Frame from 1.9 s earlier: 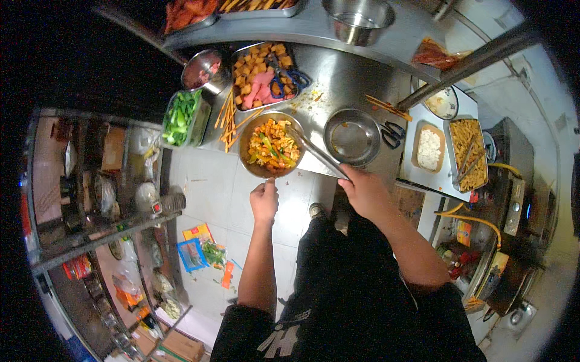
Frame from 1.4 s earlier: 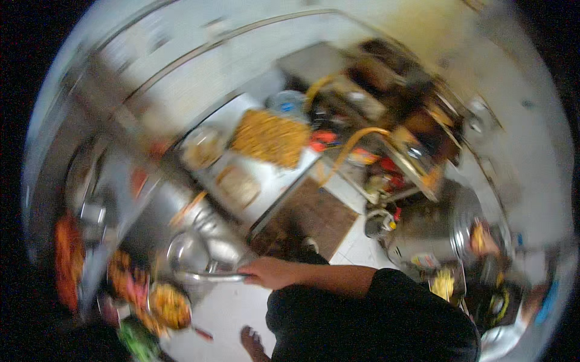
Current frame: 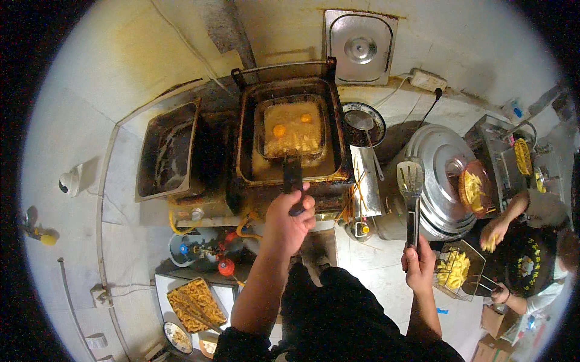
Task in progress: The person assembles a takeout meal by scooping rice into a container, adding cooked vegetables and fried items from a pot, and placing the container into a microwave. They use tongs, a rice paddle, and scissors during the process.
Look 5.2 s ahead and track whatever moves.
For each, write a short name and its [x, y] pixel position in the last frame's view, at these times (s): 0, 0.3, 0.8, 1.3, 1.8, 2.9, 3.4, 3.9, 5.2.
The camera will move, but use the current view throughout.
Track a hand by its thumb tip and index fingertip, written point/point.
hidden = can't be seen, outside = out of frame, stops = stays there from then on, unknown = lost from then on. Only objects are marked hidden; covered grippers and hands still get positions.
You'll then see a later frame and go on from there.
slotted metal tongs: [412, 201] [400, 198] [407, 188] [359, 126] [336, 121] [299, 132] [319, 132] [327, 121] [191, 338]
wire fryer basket with black handle: [294, 129] [288, 128] [286, 129] [284, 133] [286, 131] [283, 132] [282, 133] [272, 131] hidden
orange fried ball: [305, 118] [301, 114] [295, 116] [290, 112] [301, 113] [275, 122] [305, 123] [301, 109] hidden
orange fried ball: [279, 130] [270, 127] [264, 128] [257, 129] [256, 126] [255, 126] [287, 120] [282, 106] [176, 360]
left hand: [294, 194]/[305, 184] [295, 198]/[306, 189] [288, 222]/[300, 208] [290, 256]/[295, 235] [289, 259]/[293, 245] [285, 256]/[290, 240] [284, 248]/[289, 232] [271, 215]/[288, 204] outside
right hand: [409, 247]/[408, 238] [397, 245]/[397, 235] [406, 235]/[405, 227] [396, 157]/[399, 141] [365, 143]/[369, 130] [327, 147]/[332, 137] [343, 149]/[349, 137] [352, 143]/[362, 153] [228, 343]/[216, 330]

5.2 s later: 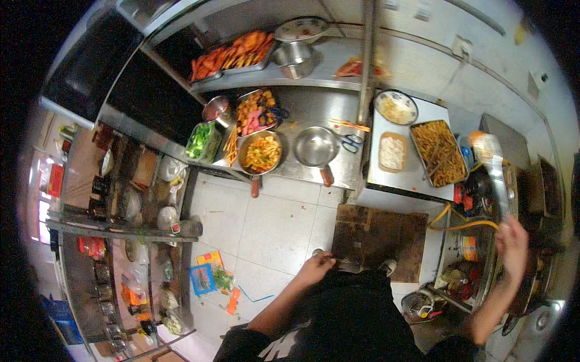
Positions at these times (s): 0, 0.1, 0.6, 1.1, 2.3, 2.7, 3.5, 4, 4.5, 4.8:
slotted metal tongs: [497, 179] [398, 153] [259, 121] [263, 122] [214, 171] [212, 179] [220, 167] [220, 168] [222, 170] [224, 171]
orange fried ball: hidden hidden hidden hidden [221, 147] [221, 154] [236, 143] [241, 146] [247, 148] [250, 149]
orange fried ball: [475, 138] [364, 123] hidden hidden [241, 123] stops
blue-handled scissors: [269, 115] [269, 115] [269, 115] [269, 115] [269, 116] [274, 114] [255, 160] [258, 158] [261, 159] [263, 160]
left hand: [334, 260]/[330, 255] [302, 254]/[301, 249] [249, 245]/[250, 246] [244, 232]/[244, 233] [212, 170]/[217, 171] [210, 178]/[215, 180] [215, 168]/[222, 170] [216, 169]/[222, 170] [218, 173]/[223, 172] [220, 175]/[224, 173]
right hand: [504, 227]/[504, 215] [423, 189]/[423, 189] [268, 130]/[272, 131] [276, 130]/[281, 122] [275, 123]/[282, 112] [267, 122]/[282, 120] [255, 175]/[258, 160] [256, 170]/[262, 160] [259, 171]/[267, 161] [260, 175]/[270, 165]

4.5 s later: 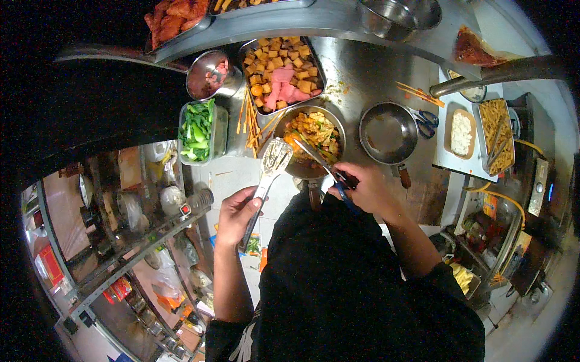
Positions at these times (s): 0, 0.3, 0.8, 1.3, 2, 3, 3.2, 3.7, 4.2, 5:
slotted metal tongs: [262, 190] [264, 190] [270, 194] [268, 191] [267, 187] [263, 187] [254, 192] [244, 199] [285, 163] [340, 141]
orange fried ball: [290, 144] [295, 145] [305, 166] [308, 166] [306, 151] hidden hidden hidden hidden hidden
blue-handled scissors: [333, 175] [337, 179] [336, 193] [337, 192] [335, 167] [345, 177] [356, 173] [301, 71] [294, 58] [294, 58]
left hand: [260, 200]/[262, 189] [262, 199]/[263, 190] [263, 206]/[264, 197] [261, 202]/[263, 192] [263, 195]/[266, 188] [260, 189]/[262, 194] [246, 190]/[255, 197] [231, 197]/[250, 194] [272, 181]/[280, 172] [307, 179]/[314, 182]
right hand: [330, 191]/[333, 168] [334, 199]/[339, 176] [325, 211]/[331, 182] [331, 210]/[339, 191] [347, 185]/[352, 163] [340, 188]/[350, 178] [348, 183]/[359, 173] [302, 77]/[311, 65] [319, 194]/[319, 172] [366, 161]/[362, 134]

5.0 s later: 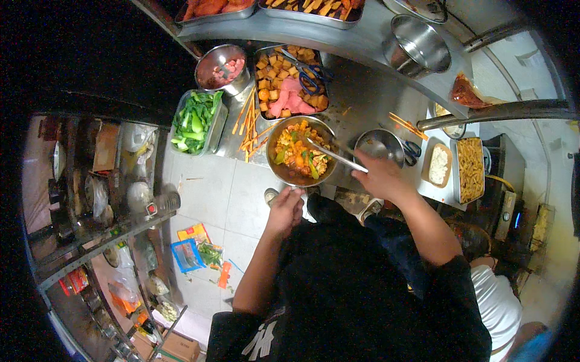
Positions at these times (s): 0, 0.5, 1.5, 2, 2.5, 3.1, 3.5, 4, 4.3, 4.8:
steel saucepan with wooden handle: [302, 151] [299, 153] [249, 179] [236, 185] [265, 159] [283, 146] [285, 140] [282, 139] [271, 136] [265, 139]
slotted metal tongs: [337, 157] [323, 160] [276, 194] [266, 200] [287, 164] [315, 156] [322, 156] [324, 154] [341, 154] [324, 167]
brown takeout container of rice: [439, 165] [439, 165] [448, 179] [298, 148] [302, 150] stops
left hand: [298, 189]/[303, 194] [287, 183]/[292, 200] [233, 213]/[237, 236] [223, 222]/[229, 242] [260, 203]/[263, 212] [277, 186]/[271, 193] [278, 181]/[270, 187] [274, 182]/[268, 188] [271, 183]/[261, 185] [270, 185]/[256, 185]
right hand: [359, 177]/[357, 153] [341, 185]/[341, 153] [443, 207]/[441, 194] [312, 176]/[314, 168] [323, 187]/[312, 151] [345, 175]/[334, 146] [351, 178]/[339, 147] [353, 172]/[343, 147] [378, 171]/[363, 145] [361, 182]/[346, 162]

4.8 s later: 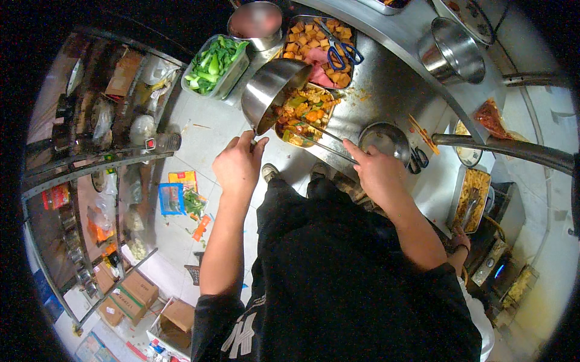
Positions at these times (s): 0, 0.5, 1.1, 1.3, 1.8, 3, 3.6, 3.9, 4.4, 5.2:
steel saucepan with wooden handle: [275, 95] [273, 95] [271, 96] [265, 96] [262, 102] [266, 97] [264, 94] [265, 93] [267, 94] [285, 88]
slotted metal tongs: [324, 141] [321, 144] [338, 150] [362, 150] [373, 122] [352, 146] [361, 155] [358, 155] [352, 149] [334, 121]
right hand: [358, 168]/[348, 143] [353, 169]/[344, 146] [365, 179]/[361, 155] [375, 173]/[372, 147] [388, 156]/[389, 132] [375, 175]/[375, 153] [379, 183]/[378, 162] [373, 183]/[372, 163] [374, 178]/[373, 156] [352, 153]/[346, 126]

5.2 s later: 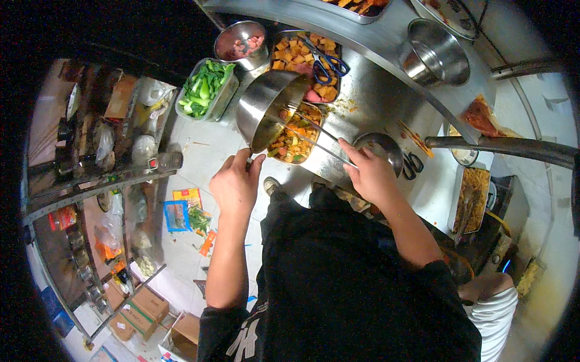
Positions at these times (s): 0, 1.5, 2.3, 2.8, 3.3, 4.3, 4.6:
steel saucepan with wooden handle: [271, 110] [196, 133] [204, 134] [266, 110] [424, 96] [417, 97] [417, 97]
slotted metal tongs: [322, 138] [313, 143] [351, 146] [403, 145] [404, 111] [437, 133] [437, 133]
left hand: [262, 156]/[249, 152] [223, 171]/[213, 173] [221, 178]/[214, 178] [259, 173]/[258, 172] [381, 125]/[371, 118] [248, 214]/[248, 215] [241, 204]/[243, 207]
right hand: [342, 167]/[334, 141] [350, 160]/[337, 137] [379, 174]/[369, 150] [426, 186]/[425, 157] [411, 139]/[416, 122] unknown

